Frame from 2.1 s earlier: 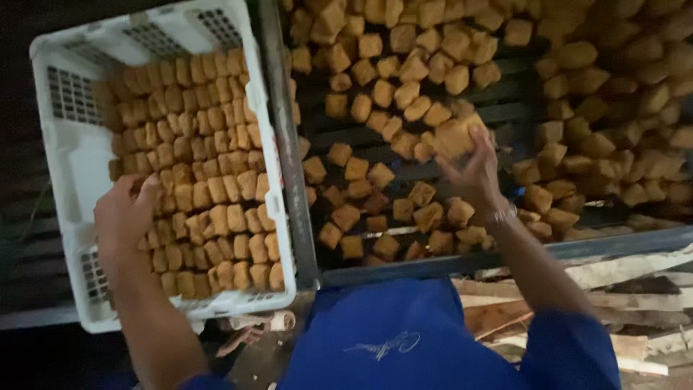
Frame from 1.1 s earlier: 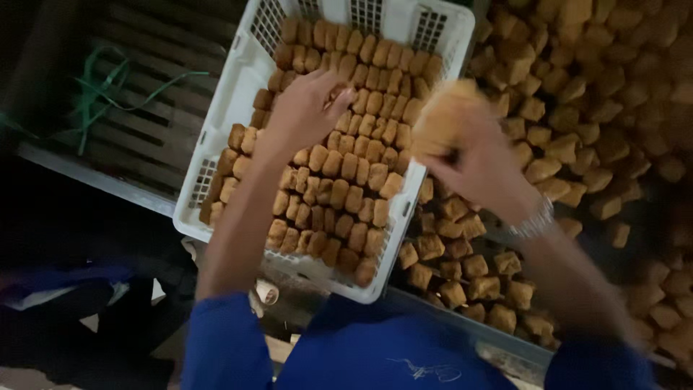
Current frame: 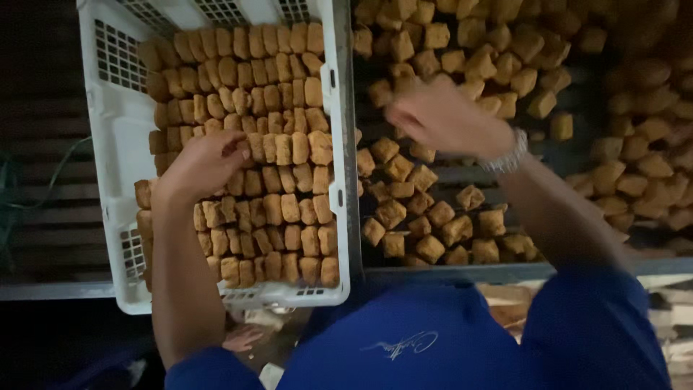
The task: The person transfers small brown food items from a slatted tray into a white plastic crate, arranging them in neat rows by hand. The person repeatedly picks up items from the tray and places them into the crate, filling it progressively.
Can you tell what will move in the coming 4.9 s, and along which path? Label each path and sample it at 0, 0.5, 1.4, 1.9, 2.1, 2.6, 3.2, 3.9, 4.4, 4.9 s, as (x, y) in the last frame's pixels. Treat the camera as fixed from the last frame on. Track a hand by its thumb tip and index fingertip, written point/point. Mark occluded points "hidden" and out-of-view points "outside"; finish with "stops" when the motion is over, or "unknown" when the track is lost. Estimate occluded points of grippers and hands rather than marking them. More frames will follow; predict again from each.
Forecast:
bunch of fried tofu cubes: hidden (431, 132) (417, 145) (465, 140) (457, 150) (377, 141) (372, 63) (362, 12) (188, 154) (200, 124)
left hand: (246, 153)/(243, 151) (244, 145)/(236, 127) (246, 152)/(236, 148) (244, 149)/(238, 138) (246, 148)/(236, 141) (243, 145)/(235, 142) (240, 147)/(240, 146) (127, 131)/(128, 109) (167, 110)/(166, 136) (178, 118)/(166, 135)
right hand: (398, 117)/(404, 123) (440, 151)/(438, 131) (416, 163)/(422, 135) (457, 156)/(476, 137) (438, 164)/(464, 149) (385, 169)/(377, 140) (369, 101)/(374, 68) (340, 72)/(338, 41) (219, 160)/(229, 149) (209, 121)/(187, 90)

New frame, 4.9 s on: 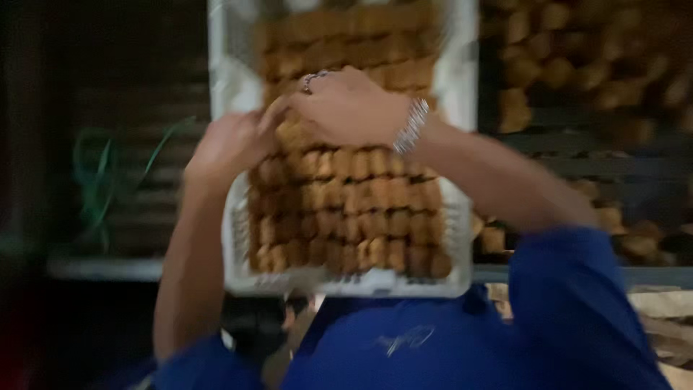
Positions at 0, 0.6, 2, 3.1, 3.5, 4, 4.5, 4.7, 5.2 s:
bunch of fried tofu cubes: hidden hidden (596, 92) (593, 44) (353, 114) (346, 115) (388, 109) stops
left hand: (279, 125)/(263, 139) (326, 130)/(309, 125) (366, 126)/(357, 107) (317, 116)/(316, 107) (326, 106)/(326, 104) (325, 120)/(326, 105) (331, 122)/(321, 97) (331, 125)/(321, 100) (336, 118)/(323, 94)
right hand: (311, 130)/(298, 102) (512, 143)/(516, 135) (577, 111)/(609, 84) (540, 73)/(593, 29) (384, 130)/(349, 117) (352, 133)/(358, 119) (600, 51)/(624, 23) (547, 123)/(571, 95) (616, 174)/(629, 158)

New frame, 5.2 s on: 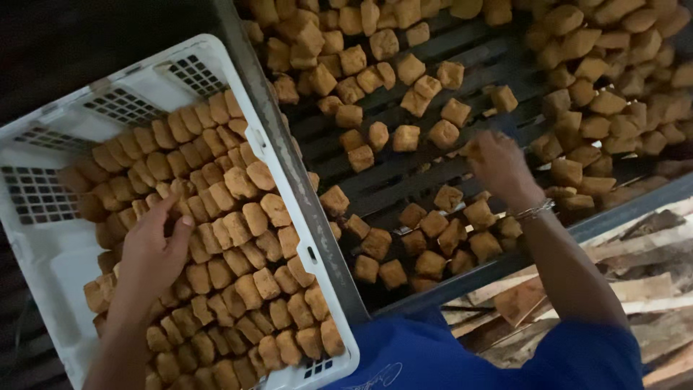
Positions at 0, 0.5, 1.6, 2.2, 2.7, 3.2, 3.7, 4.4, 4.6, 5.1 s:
bunch of fried tofu cubes: (471, 149) (471, 101) (466, 45) (391, 19) (143, 227) (122, 238) (140, 234) stops
bunch of fried tofu cubes: hidden hidden hidden hidden hidden hidden hidden hidden (472, 84) (455, 64)
left hand: (188, 215)/(171, 193) (187, 215)/(171, 193) (187, 213)/(172, 190) (136, 211)/(132, 199) (60, 223)/(77, 232) (94, 243)/(91, 198) (35, 227)/(31, 224) (54, 221)/(40, 220) (50, 222)/(38, 220) (59, 218)/(46, 214)
right hand: (477, 158)/(480, 140) (459, 110)/(472, 84) (446, 75)/(462, 44) (341, 55)/outside (171, 227)/(179, 220) (137, 235)/(153, 228) (334, 80)/(322, 61) (461, 131)/(478, 107) (464, 85)/(469, 77) (452, 78)/(463, 56)

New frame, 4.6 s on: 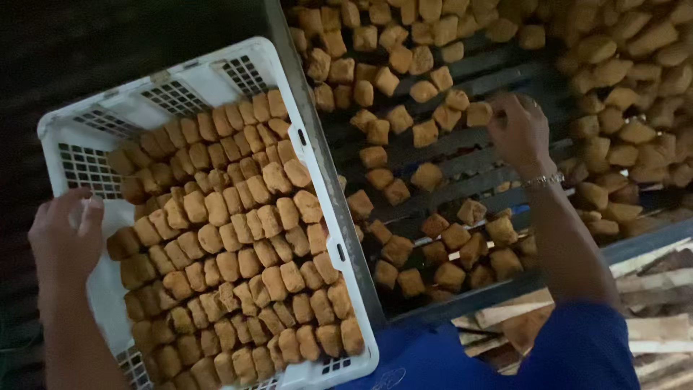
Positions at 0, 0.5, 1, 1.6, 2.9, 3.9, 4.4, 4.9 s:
bunch of fried tofu cubes: (498, 108) (483, 88) (444, 110) (412, 118) (316, 89) (265, 155) stops
bunch of fried tofu cubes: hidden hidden hidden hidden hidden hidden (433, 141) (421, 70)
left hand: (91, 206)/(81, 202) (100, 203)/(89, 198) (105, 205)/(95, 198) (104, 207)/(94, 202) (141, 187)/(131, 176) (228, 181)/(217, 161) (223, 178)/(211, 158) (229, 183)/(215, 164)
right hand: (490, 109)/(496, 102) (478, 101)/(491, 81) (432, 122)/(449, 103) (410, 148)/(416, 116) (308, 123)/(290, 98) (290, 129)/(286, 129) (434, 156)/(437, 136) (413, 89)/(419, 68)

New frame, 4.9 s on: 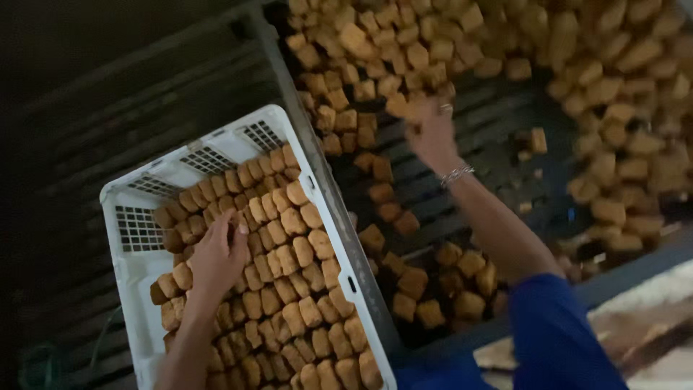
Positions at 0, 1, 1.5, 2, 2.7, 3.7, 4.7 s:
bunch of fried tofu cubes: (417, 112) (392, 90) (377, 140) (351, 132) (163, 220) (183, 229) (183, 203)
left hand: (243, 226)/(230, 209) (245, 223)/(233, 203) (245, 223)/(234, 202) (247, 215)/(238, 199) (112, 224)/(119, 218) (177, 214)/(170, 220) (204, 237)/(181, 227)
right hand: (411, 129)/(415, 110) (392, 106)/(395, 74) (387, 167)/(380, 131) (371, 155)/(353, 130) (224, 223)/(207, 203) (205, 85)/(198, 86) (346, 119)/(345, 109)

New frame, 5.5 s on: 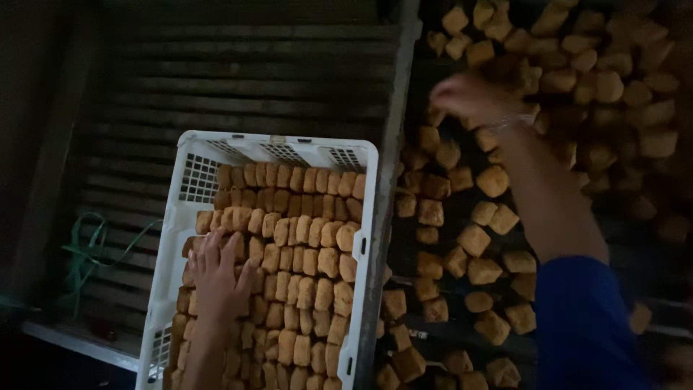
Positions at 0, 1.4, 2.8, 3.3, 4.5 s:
bunch of fried tofu cubes: hidden hidden (662, 360) (631, 275) (551, 320)
left hand: (251, 263)/(235, 239) (254, 265)/(236, 239) (256, 241)/(238, 219) (257, 242)/(240, 219) (260, 260)/(245, 234)
right hand: (433, 114)/(430, 98) (386, 305)/(380, 265) (647, 362)/(681, 362) (645, 277)/(658, 282) (520, 328)/(541, 315)

